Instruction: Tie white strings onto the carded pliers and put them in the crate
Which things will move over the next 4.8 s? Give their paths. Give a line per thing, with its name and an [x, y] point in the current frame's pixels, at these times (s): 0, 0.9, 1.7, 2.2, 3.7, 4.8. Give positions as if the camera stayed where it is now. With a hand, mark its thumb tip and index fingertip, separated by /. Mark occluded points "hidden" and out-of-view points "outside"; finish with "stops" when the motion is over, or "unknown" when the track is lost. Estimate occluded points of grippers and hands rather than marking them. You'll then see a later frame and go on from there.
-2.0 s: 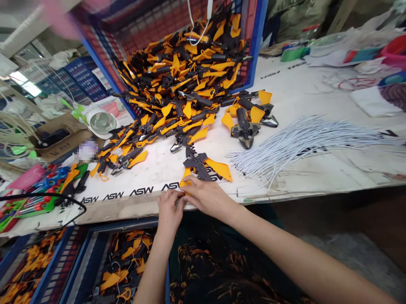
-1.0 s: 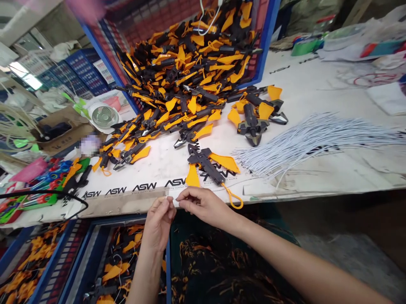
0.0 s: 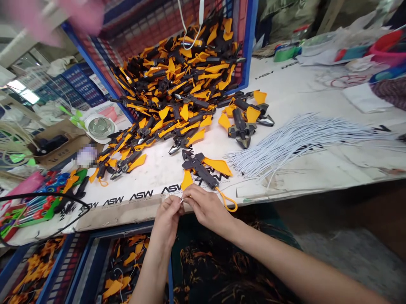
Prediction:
black and orange plier-shaped tool: [201, 169] [201, 169] [201, 169] [201, 169] [191, 170] [193, 165]
white string: [181, 199] [183, 205] [178, 207] [184, 205] [209, 198] [217, 183]
left hand: [180, 197]/[180, 206] [179, 203]/[181, 206] [173, 204]/[174, 207] [179, 207]/[182, 209] [202, 187]/[206, 181] [213, 178]/[213, 181]
right hand: [185, 197]/[184, 203] [184, 203]/[186, 207] [181, 203]/[184, 209] [186, 202]/[188, 209] [224, 206]/[212, 206] [223, 184]/[220, 185]

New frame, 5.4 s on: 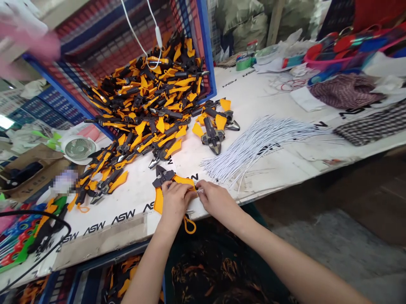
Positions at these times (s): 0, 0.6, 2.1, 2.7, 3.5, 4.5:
black and orange plier-shaped tool: [169, 180] [166, 183] [165, 188] stops
white string: [198, 191] [213, 188] [182, 211] [185, 215] [189, 220] [182, 211]
left hand: [194, 190]/[192, 189] [183, 182]/[194, 186] [180, 212]/[185, 212] [184, 220]/[187, 219] [184, 219]/[188, 219] [179, 212]/[181, 212]
right hand: [202, 192]/[197, 188] [230, 171]/[229, 172] [182, 213]/[185, 214] [183, 216]/[190, 222] [188, 222]/[193, 225] [184, 213]/[187, 216]

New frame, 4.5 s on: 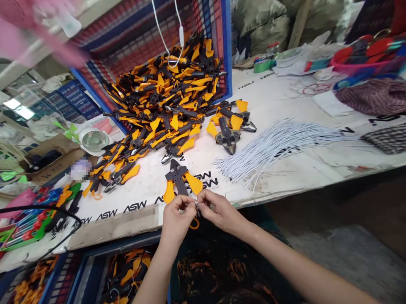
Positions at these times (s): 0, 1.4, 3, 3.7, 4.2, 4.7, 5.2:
black and orange plier-shaped tool: [178, 147] [178, 147] [178, 147] [175, 143] [176, 179] [183, 175] [178, 176]
left hand: [194, 203]/[195, 204] [193, 210]/[192, 215] [129, 250]/[120, 238] [155, 158]/[156, 155] [158, 163]/[157, 168] [197, 191]/[201, 185] [183, 193]/[186, 183]
right hand: [199, 204]/[201, 207] [205, 204]/[209, 211] [254, 181]/[258, 187] [265, 179]/[255, 179] [257, 182]/[256, 186] stops

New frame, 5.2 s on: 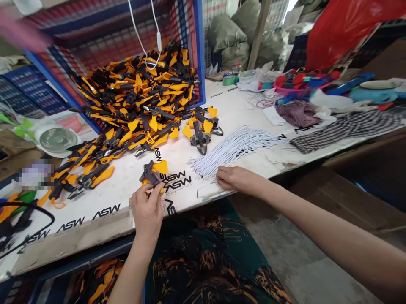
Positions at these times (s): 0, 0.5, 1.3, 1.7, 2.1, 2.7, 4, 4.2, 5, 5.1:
black and orange plier-shaped tool: [153, 177] [157, 181] stops
white string: hidden [209, 180] [170, 205] [169, 211] [169, 211] [169, 211] [143, 225] [137, 227] [143, 217] [143, 217]
left hand: [157, 193]/[161, 183] [171, 205]/[171, 194] [168, 211]/[166, 208] [171, 213]/[169, 209] [170, 213]/[168, 209] [170, 213]/[169, 210] [126, 227]/[128, 232] [134, 229]/[136, 232] [145, 218]/[146, 214] [145, 217]/[146, 215]
right hand: [220, 179]/[221, 183] [217, 180]/[214, 181] [177, 202]/[175, 205] [176, 205]/[174, 208] [174, 206]/[173, 210] [172, 206]/[173, 210] [161, 213]/[153, 210] [144, 223]/[138, 225] [150, 210]/[150, 212] [151, 211]/[151, 214]

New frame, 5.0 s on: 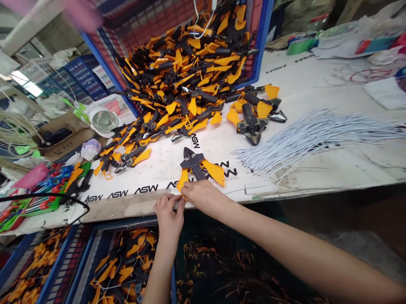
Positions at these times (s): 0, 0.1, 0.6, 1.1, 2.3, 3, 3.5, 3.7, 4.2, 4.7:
white string: [180, 199] [180, 199] [167, 202] [170, 210] [185, 198] [191, 198] [188, 199] [184, 202] [181, 203] [179, 215]
left hand: [182, 200]/[182, 197] [182, 199]/[182, 197] [159, 206]/[159, 210] [164, 216]/[166, 222] [183, 196]/[182, 200] [187, 201]/[191, 202] [184, 203]/[187, 200] [181, 204]/[183, 203] [179, 207]/[182, 202] [172, 214]/[175, 219]
right hand: [189, 193]/[187, 196] [189, 194]/[188, 198] [187, 198]/[185, 194] [174, 210]/[168, 208] [189, 197]/[186, 203] [194, 201]/[195, 203] [189, 198]/[191, 204] [186, 203]/[188, 207] [184, 203]/[185, 207] [189, 212]/[189, 217]

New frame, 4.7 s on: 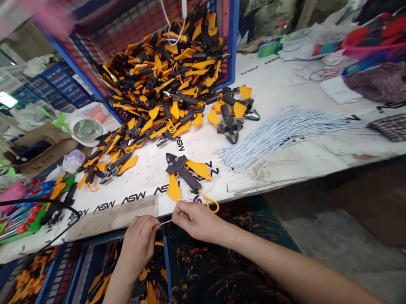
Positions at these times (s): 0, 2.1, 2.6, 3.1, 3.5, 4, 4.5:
black and orange plier-shaped tool: [183, 172] [183, 172] [183, 172] [180, 168] [181, 166] stops
white string: [166, 222] hidden hidden [204, 185] [210, 178] [210, 173] [211, 173]

